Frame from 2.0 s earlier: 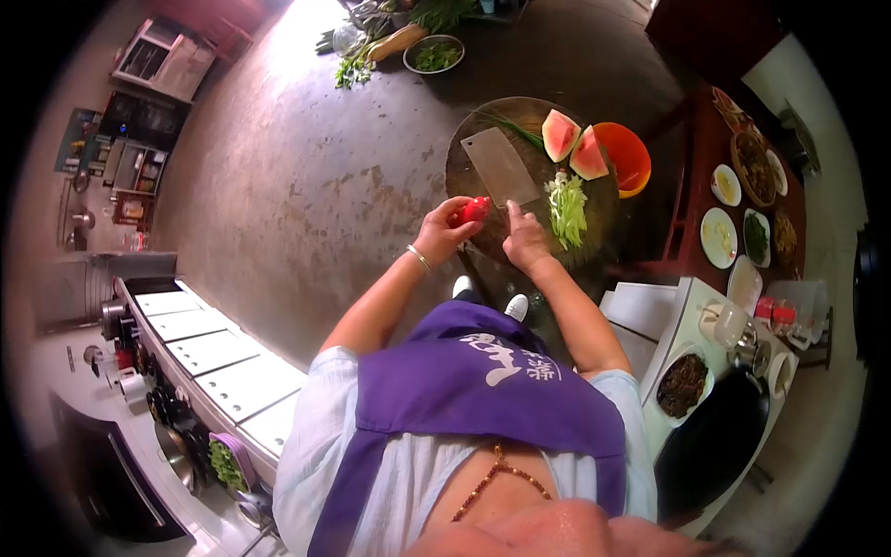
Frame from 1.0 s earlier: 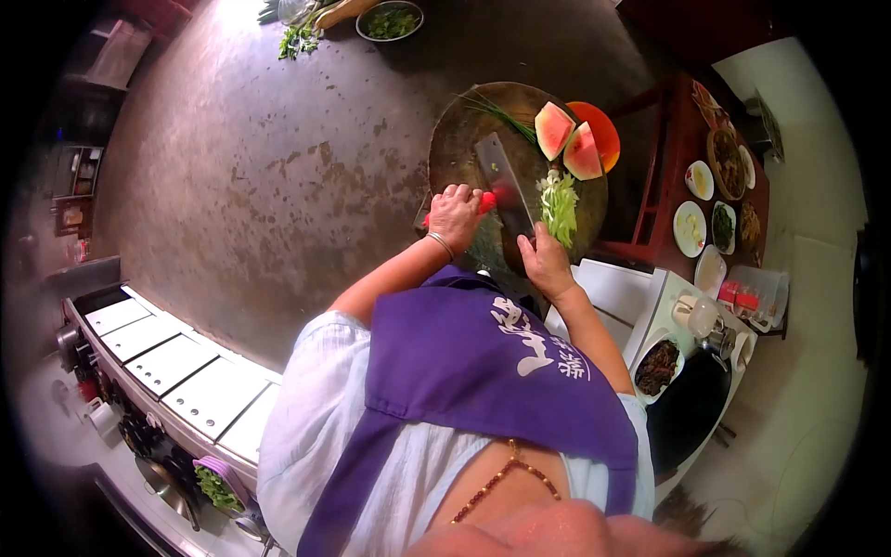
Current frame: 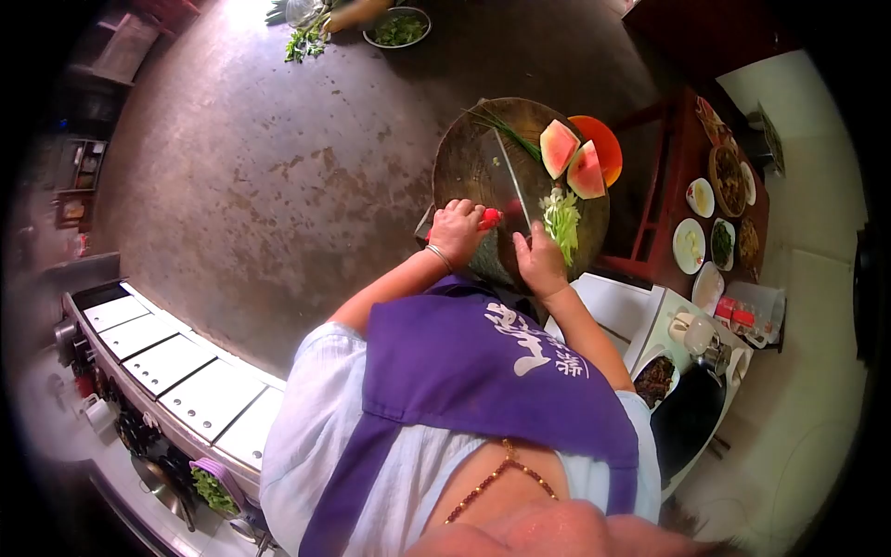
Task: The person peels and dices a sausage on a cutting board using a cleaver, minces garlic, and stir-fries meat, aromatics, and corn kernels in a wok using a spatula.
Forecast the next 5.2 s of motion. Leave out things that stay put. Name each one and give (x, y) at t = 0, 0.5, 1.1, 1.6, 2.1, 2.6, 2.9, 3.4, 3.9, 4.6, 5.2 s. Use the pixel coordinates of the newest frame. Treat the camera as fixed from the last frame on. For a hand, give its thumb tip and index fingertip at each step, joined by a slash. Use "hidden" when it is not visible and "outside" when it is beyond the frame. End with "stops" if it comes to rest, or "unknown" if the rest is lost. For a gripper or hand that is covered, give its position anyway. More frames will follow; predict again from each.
cleaver with wooden handle: (511, 184) (493, 168) stops
pink sausage: (473, 221) (474, 247) (489, 226) (503, 229) (512, 228) (531, 220) (516, 230) (518, 216) (518, 201) (437, 112) (475, 195)
red plastic sausage wrapper: (489, 219) (474, 247) (489, 226) (503, 229) (509, 232) (529, 214) (506, 236) (518, 219) (510, 231) (541, 224) (643, 163)
left hand: (484, 230)/(485, 209) (479, 229)/(494, 223) (488, 196)/(504, 203) (515, 206)/(526, 202) (527, 219)/(532, 203) (537, 228)/(537, 203) (519, 203)/(538, 214) (527, 213)/(524, 223) (503, 200)/(532, 203) (431, 85)/(443, 100) (467, 175)/(478, 185)
right hand: (516, 237)/(525, 227) (509, 220)/(505, 203) (508, 261)/(512, 256) (537, 210)/(538, 209) (545, 220)/(541, 209) (549, 220)/(543, 216) (553, 228)/(545, 221) (552, 209)/(544, 218) (528, 221)/(528, 231) (580, 254)/(577, 268) (659, 180)/(658, 186)

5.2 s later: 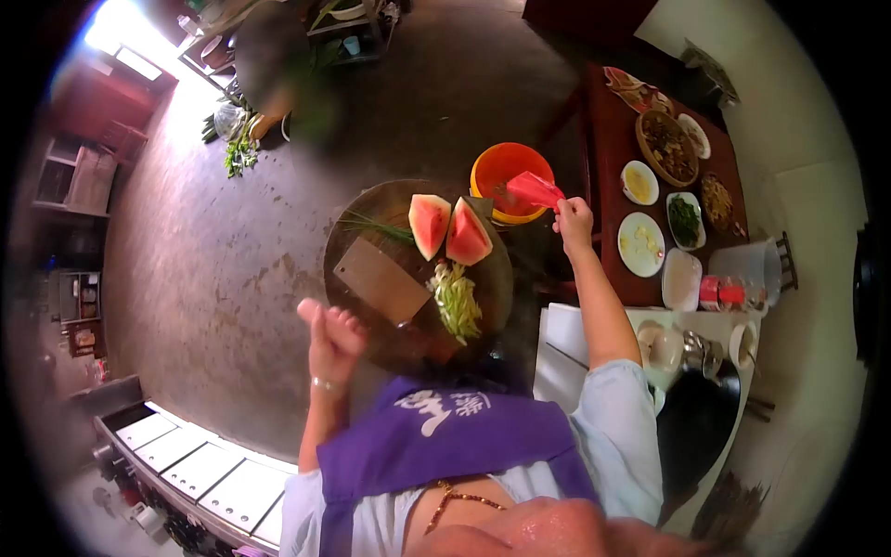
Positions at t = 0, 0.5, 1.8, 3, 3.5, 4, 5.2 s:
cleaver with wooden handle: (383, 283) (383, 283) (387, 283) (372, 299) (367, 300) (356, 294) (356, 300)
pink sausage: (331, 324) (356, 360) (361, 321) (364, 307) (362, 307) (364, 306) (371, 302)
red plastic sausage wrapper: (535, 191) (515, 187) hidden hidden hidden hidden hidden
left hand: (318, 310)/(333, 313) (335, 352)/(354, 349) (358, 327)/(371, 316) (361, 299)/(346, 297) (359, 298)/(344, 297) (360, 297)/(347, 296) (356, 306)/(352, 304)
right hand: (560, 200)/(561, 208) (527, 175)/(528, 179) (409, 371)/(419, 330) (397, 341)/(404, 330) (392, 340)/(400, 331) (381, 327)/(390, 319) (380, 340)/(382, 332)

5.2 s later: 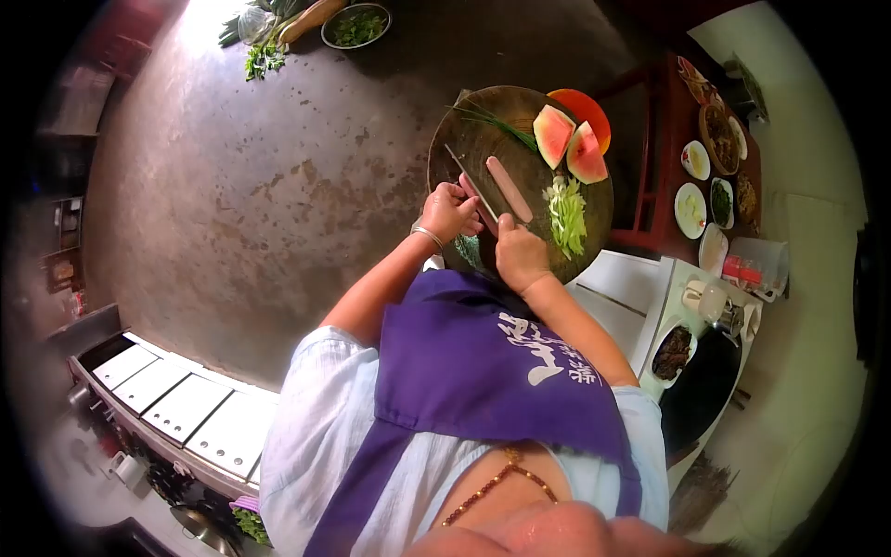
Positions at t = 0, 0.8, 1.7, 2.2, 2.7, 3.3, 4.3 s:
cleaver with wooden handle: (476, 192) (492, 219) (501, 205) (496, 203) (493, 199) (492, 203) (526, 203)
pink sausage: (493, 198) (478, 209) (488, 208) (485, 209) (490, 201) stops
left hand: (476, 199)/(465, 198) (463, 213)/(434, 200) (470, 207)/(461, 188) (469, 200)/(472, 190) (468, 200)/(471, 192) (466, 204)/(471, 196) (473, 198)/(474, 189)
right hand: (504, 238)/(507, 230) (519, 260)/(525, 247) (527, 255)/(533, 238) (523, 249)/(533, 238) (507, 242)/(519, 231) (519, 250)/(529, 241) (541, 256)/(552, 252)

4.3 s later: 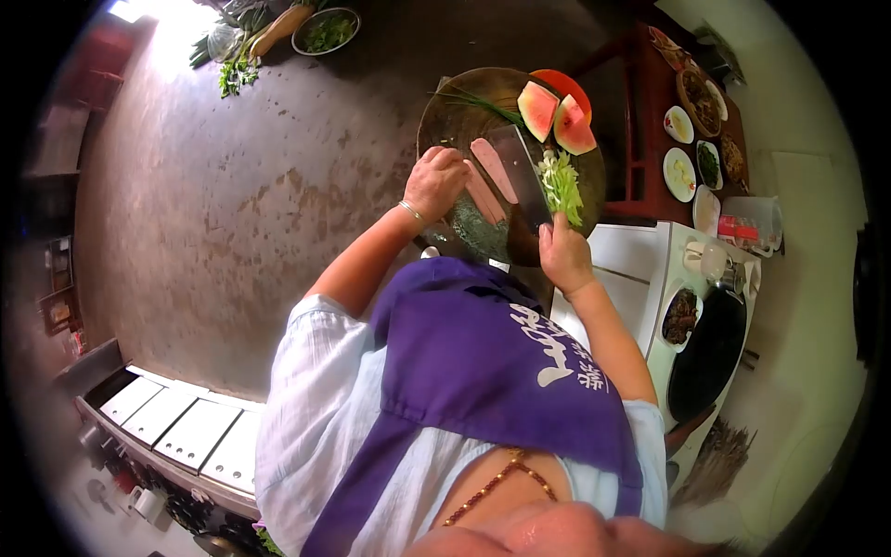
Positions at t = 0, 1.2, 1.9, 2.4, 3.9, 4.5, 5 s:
cleaver with wooden handle: (521, 177) (539, 162) (520, 149) (514, 150) (542, 172) (551, 207) (537, 177)
left hand: (468, 178)/(468, 169) (476, 138)/(488, 126) (479, 147)/(489, 138) (477, 144)/(488, 137) (486, 153)/(489, 144) (485, 200)/(502, 171) (497, 206)/(491, 165)
right hand: (542, 228)/(552, 223) (560, 217)/(566, 210) (546, 188)/(554, 179) (532, 194)/(543, 190) (550, 219)/(561, 215) (562, 251)/(570, 247) (550, 226)/(556, 224)

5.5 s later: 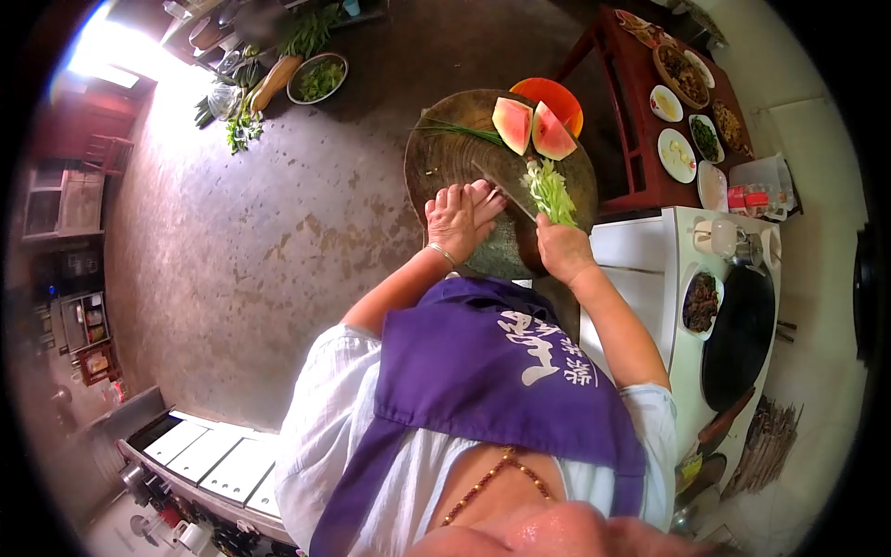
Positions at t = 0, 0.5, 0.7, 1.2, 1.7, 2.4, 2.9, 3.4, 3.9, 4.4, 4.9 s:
cleaver with wooden handle: (510, 192) (507, 191) (501, 192) (499, 194) (497, 198) (491, 202) (491, 209) (486, 212) (482, 217) stops
left hand: (488, 227)/(479, 189) (491, 213)/(498, 205) (489, 211)/(494, 205) (488, 212)/(487, 207) (486, 217)/(492, 211) (481, 219)/(484, 215) (480, 222)/(484, 216) (476, 225)/(479, 218) (472, 230)/(472, 223) (466, 232)/(466, 225) (463, 239)/(461, 227)
right hand: (542, 233)/(546, 227) (540, 235)/(548, 229) (533, 235)/(539, 230) (529, 236)/(537, 232) (531, 241)/(538, 235) (522, 243)/(528, 237) (523, 248)/(531, 242) (523, 252)/(529, 244) (517, 254)/(525, 249) (510, 255)/(521, 249) (509, 257)/(519, 251)

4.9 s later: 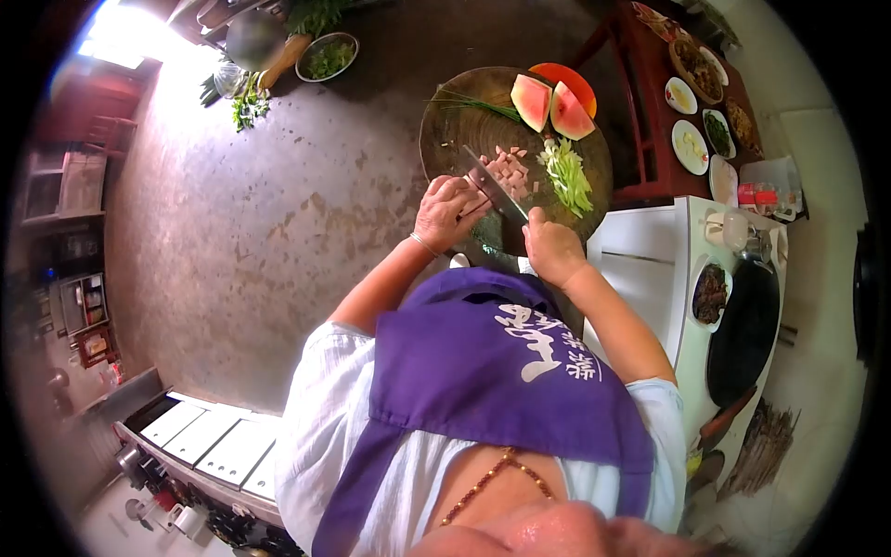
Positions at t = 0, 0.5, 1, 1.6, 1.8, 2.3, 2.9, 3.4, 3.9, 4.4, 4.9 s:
cleaver with wooden handle: (494, 191) (490, 189) (482, 193) (478, 192) (482, 198) (477, 202) (478, 199) (473, 208) (468, 207) (533, 189) (547, 223)
pink sausage: (501, 180) (502, 176) (501, 178) (498, 177) (499, 179) (492, 178) (495, 176) (489, 180) (490, 179) (487, 181) (516, 165)
left hand: (480, 212)/(479, 198) (478, 212)/(477, 201) (475, 213)/(470, 198) (471, 214)/(467, 201) (470, 216)/(464, 203) (466, 214)/(462, 202) (466, 217)/(457, 203) (464, 221)/(453, 206) (462, 216)/(453, 204) (482, 201)/(482, 189) (501, 201)/(536, 163)
right hand: (527, 232)/(538, 226) (522, 229)/(530, 224) (512, 230)/(522, 225) (510, 231)/(520, 225) (515, 236)/(526, 231) (513, 238)/(524, 230) (513, 238)/(524, 232) (512, 245)/(521, 237) (502, 242)/(512, 234) (547, 225)/(553, 221) (564, 254)/(560, 245)

